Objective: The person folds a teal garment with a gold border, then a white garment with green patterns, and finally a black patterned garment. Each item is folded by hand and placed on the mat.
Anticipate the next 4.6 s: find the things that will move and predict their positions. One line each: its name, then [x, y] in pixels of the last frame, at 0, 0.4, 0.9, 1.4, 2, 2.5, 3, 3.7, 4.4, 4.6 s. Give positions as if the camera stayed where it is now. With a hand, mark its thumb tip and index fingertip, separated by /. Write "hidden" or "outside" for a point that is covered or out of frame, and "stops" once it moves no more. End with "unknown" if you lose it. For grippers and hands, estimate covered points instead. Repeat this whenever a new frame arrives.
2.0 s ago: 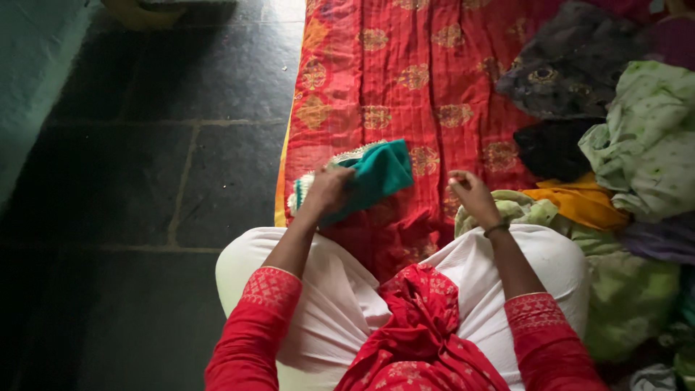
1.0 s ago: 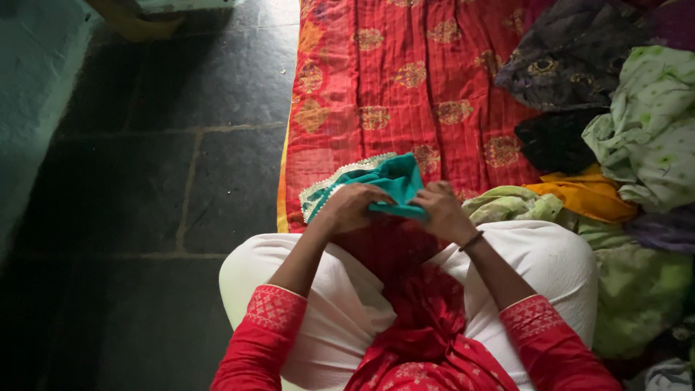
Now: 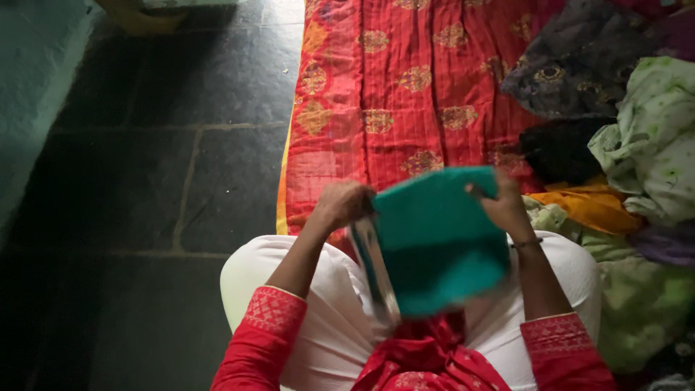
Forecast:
teal garment with gold border: [432, 241] [418, 124] [409, 184] [408, 183] [408, 184] [409, 183] [412, 185] [411, 181] [413, 180] [406, 177]
left hand: [377, 209]/[381, 196] [362, 169]/[374, 165] [362, 216]/[370, 217] [366, 191]/[364, 160] [360, 194]/[356, 164] [364, 189]/[364, 173] [376, 217]/[378, 197] [382, 170]/[380, 150] [390, 170]/[377, 133] [398, 199]/[392, 158]
right hand: [469, 180]/[484, 165] [488, 179]/[476, 167] [476, 225]/[466, 214] [447, 190]/[461, 173] [441, 182]/[454, 176] [438, 185]/[438, 178] [467, 205]/[463, 190] [462, 175]/[474, 163] [460, 170]/[474, 151] [422, 186]/[430, 160]

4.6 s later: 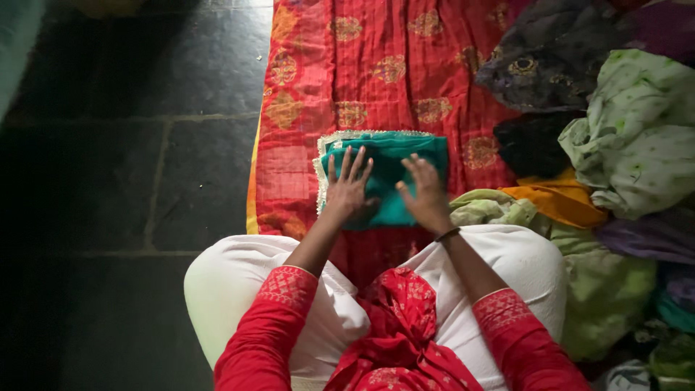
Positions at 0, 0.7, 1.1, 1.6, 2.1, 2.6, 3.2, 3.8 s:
left hand: [375, 201]/[369, 160] [371, 209]/[358, 162] [353, 218]/[330, 176] [356, 197]/[320, 163] [336, 177]/[328, 148] [342, 175]/[325, 149] [334, 183]/[347, 162] [359, 187]/[334, 160]
right hand: [399, 188]/[407, 162] [425, 183]/[453, 160] [430, 192]/[458, 173] [424, 189]/[451, 174] [439, 175]/[446, 177] [425, 182]/[440, 173] [423, 181]/[438, 182] [429, 183]/[453, 168]

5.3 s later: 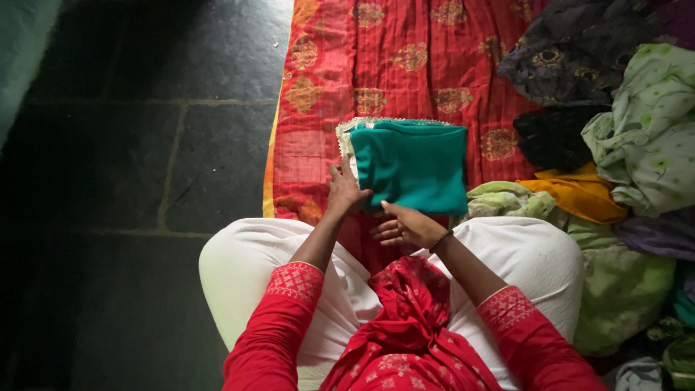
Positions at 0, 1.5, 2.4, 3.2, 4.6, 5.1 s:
teal garment with gold border: [404, 166] [405, 163] [375, 162] [376, 166] [391, 145] [347, 23]
left hand: [370, 193]/[346, 153] [367, 196]/[352, 155] [362, 172]/[360, 147] [361, 181]/[349, 155] [369, 139]/[378, 135] [320, 42]/[328, 47]
right hand: [385, 203]/[375, 218] [454, 171]/[473, 161] [381, 208]/[373, 186] [381, 195]/[383, 171] [395, 198]/[387, 174] [412, 177]/[406, 160]

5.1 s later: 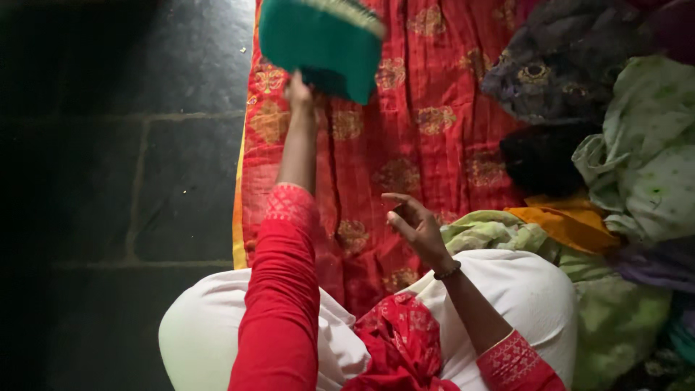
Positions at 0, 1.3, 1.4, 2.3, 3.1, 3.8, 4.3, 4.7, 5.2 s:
teal garment with gold border: [321, 46] [318, 82] stops
white garment with green floral pattern: [643, 149] [643, 149] [643, 149] [619, 139] [495, 165] [448, 163] [441, 182] [425, 202] [428, 203]
left hand: [294, 65]/[303, 69] outside outside [336, 197]/[338, 187] [331, 207]/[329, 199] [332, 214]/[328, 202] [359, 215]/[365, 202] [351, 228]/[359, 217] [383, 255]/[395, 222]
right hand: [392, 217]/[386, 197] [537, 195]/[543, 184] [573, 201]/[578, 191] [619, 193]/[639, 195] [403, 231]/[401, 216] [446, 196]/[448, 194] [402, 236]/[406, 210] [360, 271]/[354, 237] [378, 256]/[379, 225]

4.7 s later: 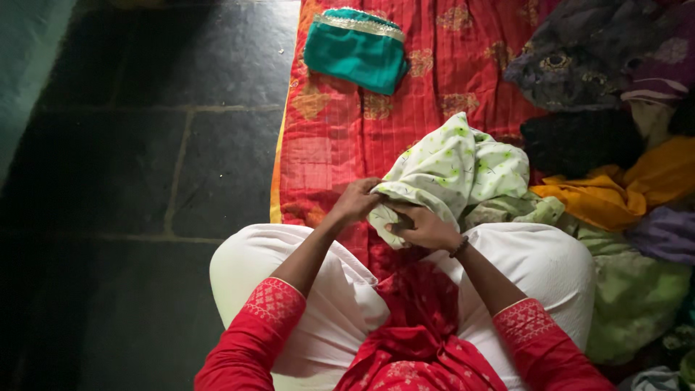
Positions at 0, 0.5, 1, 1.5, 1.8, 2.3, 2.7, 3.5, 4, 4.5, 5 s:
white garment with green floral pattern: [450, 174] [453, 176] [461, 189] [516, 159] [493, 147] [454, 162] [407, 162] [397, 160] [324, 156] [330, 162] [327, 165]
left hand: [380, 195]/[387, 186] [412, 207]/[424, 179] [427, 219]/[426, 180] [349, 152]/[345, 135] [286, 129]/[282, 123] [264, 130]/[267, 122] [282, 148]/[251, 137] [333, 161]/[324, 157] [156, 176]/[156, 144] [137, 191]/[136, 162] [109, 216]/[109, 184]
right hand: [389, 229]/[383, 200] [405, 218]/[406, 192] [459, 199]/[437, 175] outside/[686, 103] outside/[680, 87] [644, 100]/[609, 91] [510, 146]/[509, 147] [434, 194]/[426, 192] [382, 236]/[376, 235] [415, 193]/[404, 197] [442, 155]/[440, 154]

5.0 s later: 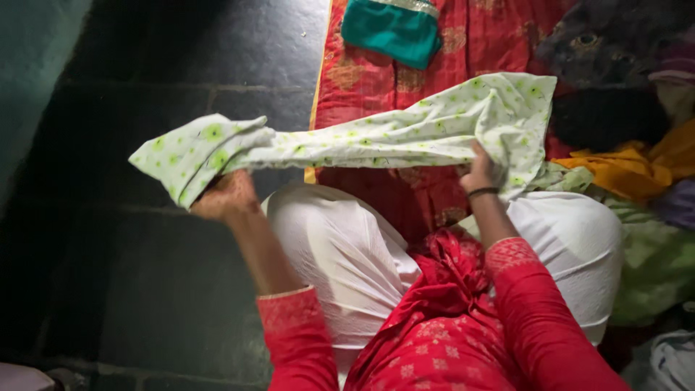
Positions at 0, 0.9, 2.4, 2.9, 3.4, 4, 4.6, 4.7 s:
white garment with green floral pattern: [364, 141] [423, 100] [407, 114] [400, 122] [407, 119] [470, 119] stops
left hand: [176, 174]/[176, 145] [227, 83]/[235, 52] [205, 131]/[211, 100] [202, 144]/[211, 113] [236, 116]/[244, 95] [444, 163]/[437, 129] [452, 162]/[457, 132] [457, 160]/[462, 130]
right hand: [473, 134]/[470, 134] [661, 129]/[653, 124] [619, 136]/[643, 129] [607, 106]/[647, 94] [542, 123]/[560, 111] [478, 132]/[444, 135] [474, 133]/[440, 131] [476, 132]/[448, 128]

